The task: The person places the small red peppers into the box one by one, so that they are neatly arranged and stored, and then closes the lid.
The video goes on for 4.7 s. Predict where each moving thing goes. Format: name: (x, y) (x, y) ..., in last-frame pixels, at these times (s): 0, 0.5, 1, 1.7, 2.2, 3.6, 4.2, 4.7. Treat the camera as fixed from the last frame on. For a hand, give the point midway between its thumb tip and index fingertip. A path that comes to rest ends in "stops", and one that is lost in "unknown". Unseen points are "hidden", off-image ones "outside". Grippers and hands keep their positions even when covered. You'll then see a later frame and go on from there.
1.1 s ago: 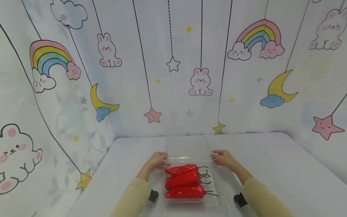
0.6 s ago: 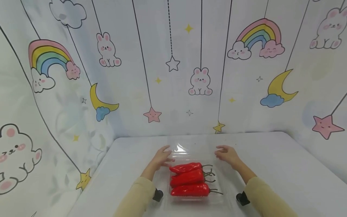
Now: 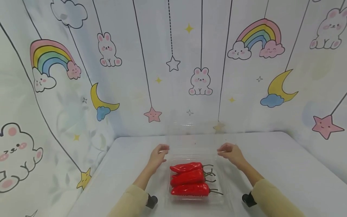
left hand: (169, 149) (165, 153) (167, 176) (167, 188) (169, 194) (171, 196) (170, 193) (170, 193)
right hand: (220, 152) (225, 153) (228, 169) (233, 187) (233, 195) stops

